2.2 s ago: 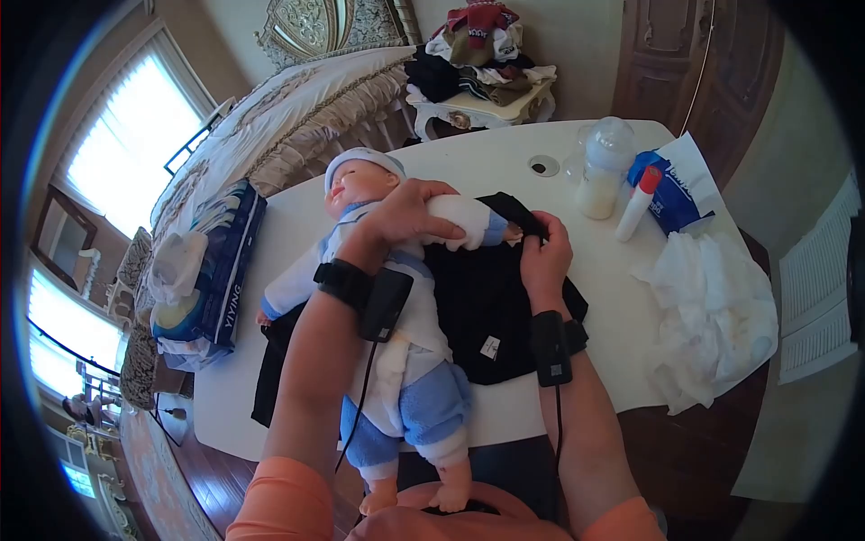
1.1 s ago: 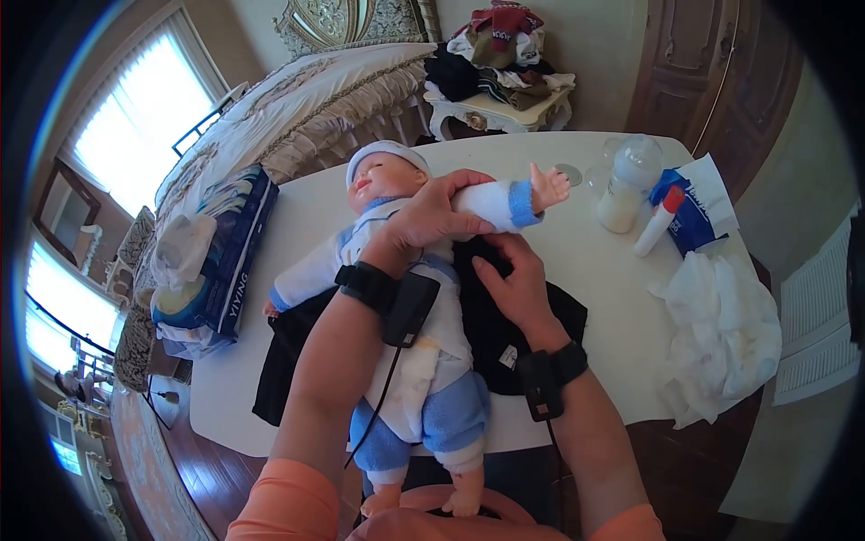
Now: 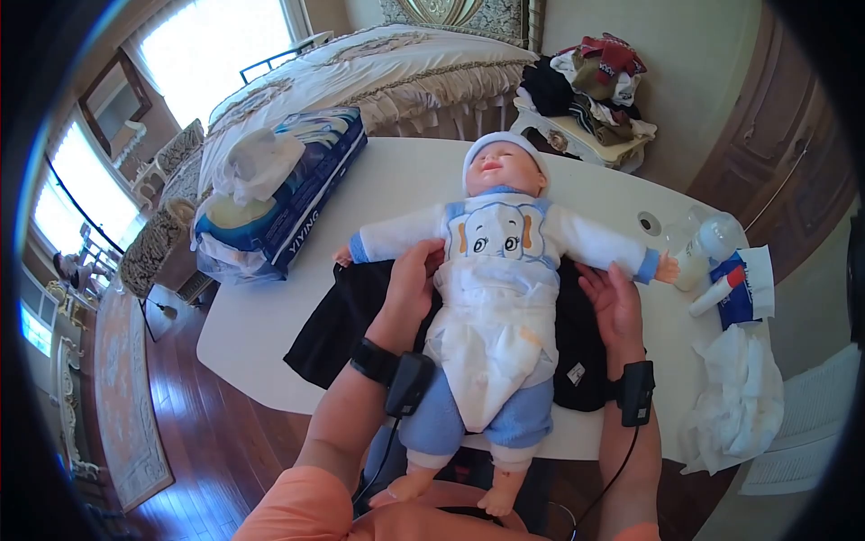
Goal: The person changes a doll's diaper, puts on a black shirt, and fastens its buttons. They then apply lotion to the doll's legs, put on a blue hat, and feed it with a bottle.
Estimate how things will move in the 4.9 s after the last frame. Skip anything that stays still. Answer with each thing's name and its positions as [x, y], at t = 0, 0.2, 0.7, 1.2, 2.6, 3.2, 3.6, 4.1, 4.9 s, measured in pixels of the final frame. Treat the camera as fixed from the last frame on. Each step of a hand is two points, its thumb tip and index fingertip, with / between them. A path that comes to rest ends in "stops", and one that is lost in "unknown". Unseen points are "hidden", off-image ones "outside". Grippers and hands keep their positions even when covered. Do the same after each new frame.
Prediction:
baby doll in blue and white outfit: [497, 291] [497, 284] [517, 294] [543, 299] [586, 295] [586, 290] [577, 290] [548, 301] [517, 278]
black shirt: [354, 314] [354, 314] [354, 314] [354, 314] [419, 324] [353, 283] [339, 274] [325, 251] [334, 272]
stained white diaper: [492, 349] [493, 347] [528, 361] [540, 375] [576, 361] [583, 348] [579, 353] [550, 366] [518, 341]
left hand: [432, 241]/[443, 243] [434, 241]/[445, 242] [462, 253]/[468, 240] [475, 272]/[470, 234] [461, 230]/[455, 213] [458, 298]/[476, 289] [323, 284]/[340, 273] [388, 255]/[389, 224] [424, 243]/[428, 233]
right hand: [610, 264]/[599, 249] [616, 244]/[597, 231] [573, 241]/[540, 245] [599, 256]/[582, 237] [637, 287]/[633, 268] [638, 297]/[633, 280] [630, 294]/[623, 277] [599, 255]/[570, 248] [574, 242]/[573, 233]

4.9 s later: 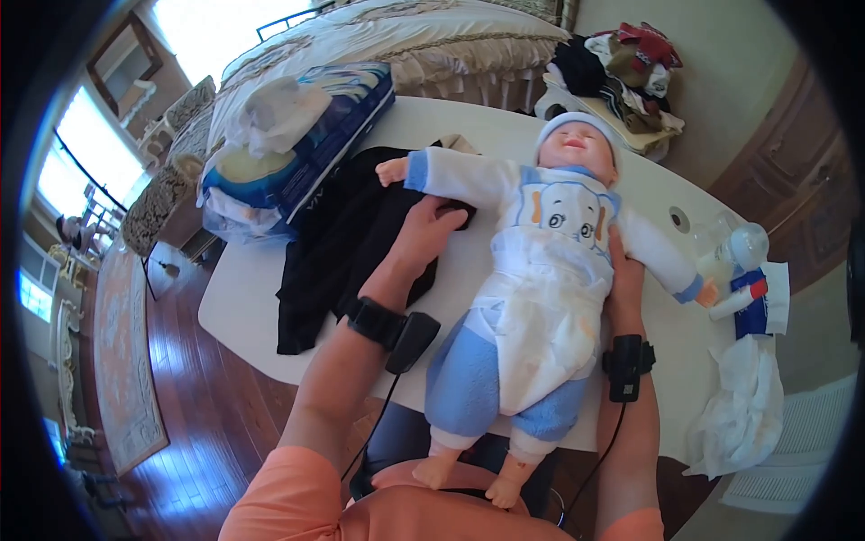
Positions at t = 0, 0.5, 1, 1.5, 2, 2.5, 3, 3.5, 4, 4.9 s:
baby doll in blue and white outfit: [551, 260] [558, 255] [559, 251] [554, 255] [556, 241] [556, 232] stops
black shirt: [358, 237] [368, 244] [379, 227] [395, 221] stops
stained white diaper: [545, 325] [555, 318] [553, 314] [551, 315] [555, 295] [548, 282] [554, 286] stops
left hand: [459, 212]/[463, 202] [405, 233]/[386, 192] [360, 228]/[338, 200] [478, 234]/[483, 203] [527, 267]/[534, 238] [516, 251]/[537, 227] [526, 268]/[547, 253] [527, 268]/[544, 255] [528, 269]/[541, 255] [529, 266]/[536, 261]
right hand: [615, 230]/[611, 221] [618, 232]/[612, 231] [621, 230]/[607, 232] [618, 234]/[608, 232] [599, 234]/[606, 218] [589, 260]/[594, 251] [577, 270]/[591, 247] [556, 267]/[571, 249] [559, 256]/[569, 254] [572, 261]/[578, 254]

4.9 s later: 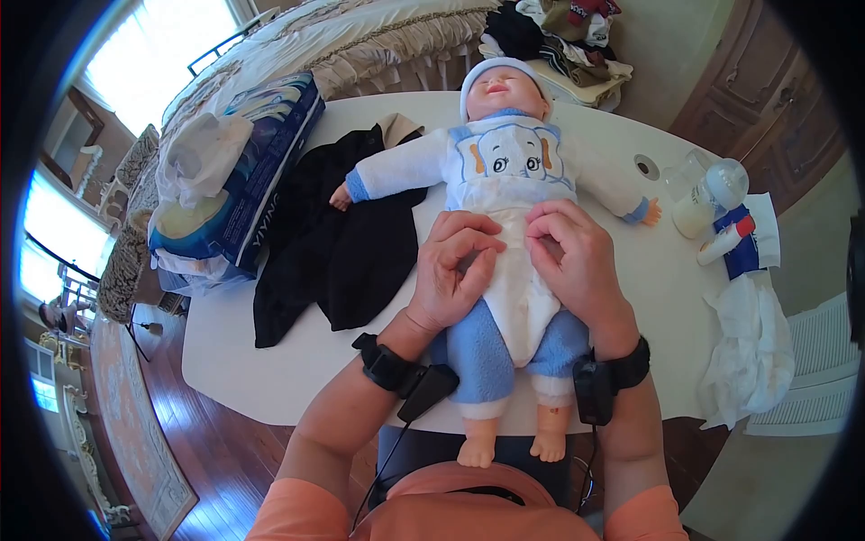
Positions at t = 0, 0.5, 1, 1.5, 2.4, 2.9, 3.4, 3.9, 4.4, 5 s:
left hand: [488, 256]/[495, 250] [492, 261]/[494, 255] [490, 261]/[494, 257] [492, 257]/[496, 251] [514, 245]/[508, 235] [506, 244]/[494, 240] [503, 243]/[492, 238] [491, 228]/[486, 226] [444, 204]/[453, 207] [393, 205]/[389, 201]
right hand: [535, 240]/[540, 232] [519, 244]/[540, 234] [524, 222]/[540, 226] [574, 207]/[571, 221] [556, 220]/[560, 227] [550, 229]/[557, 229] [549, 230]/[556, 228] [550, 230]/[555, 228] [606, 206]/[594, 208] [632, 213]/[632, 217]

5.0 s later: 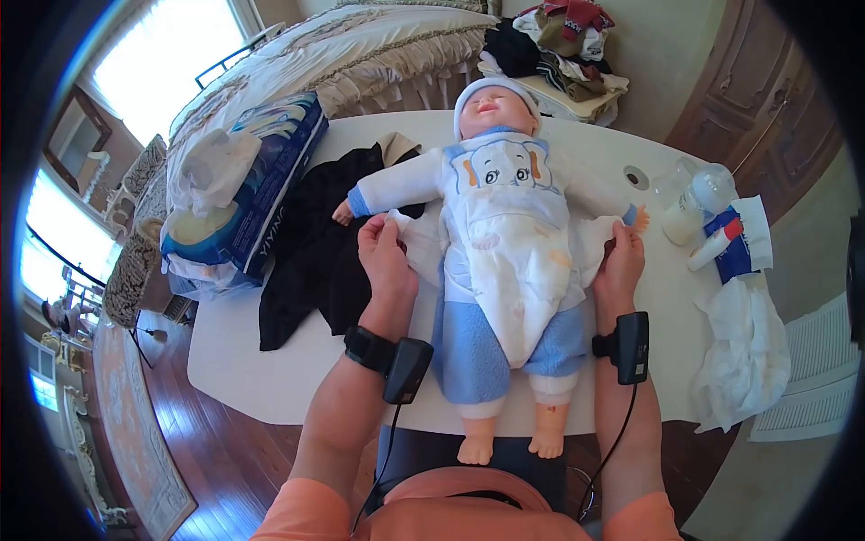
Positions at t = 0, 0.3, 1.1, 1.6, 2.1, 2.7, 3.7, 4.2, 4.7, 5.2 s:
stained white diaper: [514, 275] [517, 274] [513, 253] [514, 256] [517, 257] [516, 257] [509, 255] stops
left hand: [391, 218]/[387, 215] [422, 218]/[417, 205] [446, 228]/[447, 218] [469, 241]/[472, 211] [480, 244]/[475, 215] [478, 243]/[474, 215] [482, 244]/[481, 215] [476, 242]/[471, 218] [477, 245]/[473, 209] [478, 244]/[481, 219]
right hand: [618, 222]/[619, 226] [627, 217]/[633, 216] [577, 225]/[586, 221] [565, 228]/[575, 208] [580, 227]/[585, 209] [593, 216]/[604, 203] [550, 258]/[557, 200] [557, 235]/[560, 215] [552, 244]/[559, 203] [546, 242]/[552, 210]

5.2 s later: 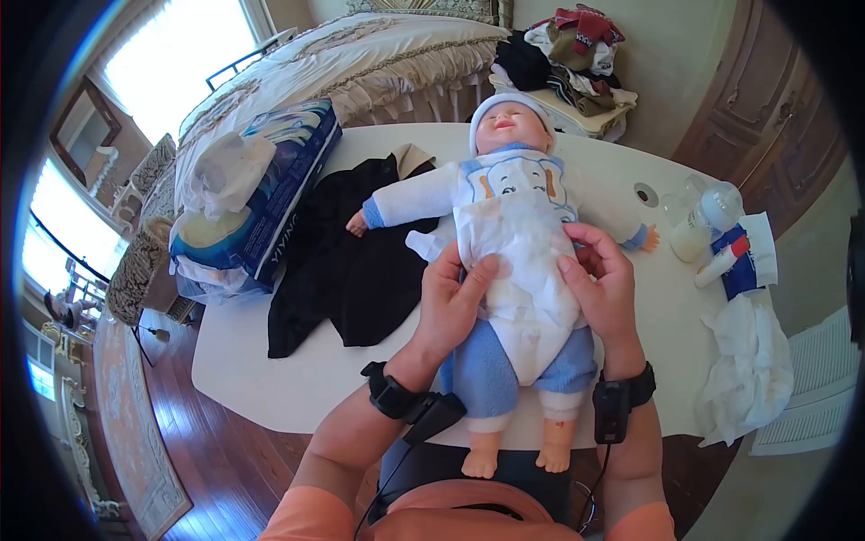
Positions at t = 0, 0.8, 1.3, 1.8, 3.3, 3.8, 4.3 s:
left hand: [496, 261]/[499, 236] [466, 242]/[471, 242] [462, 241]/[472, 243] [462, 239]/[475, 244] [500, 265]/[504, 242] stops

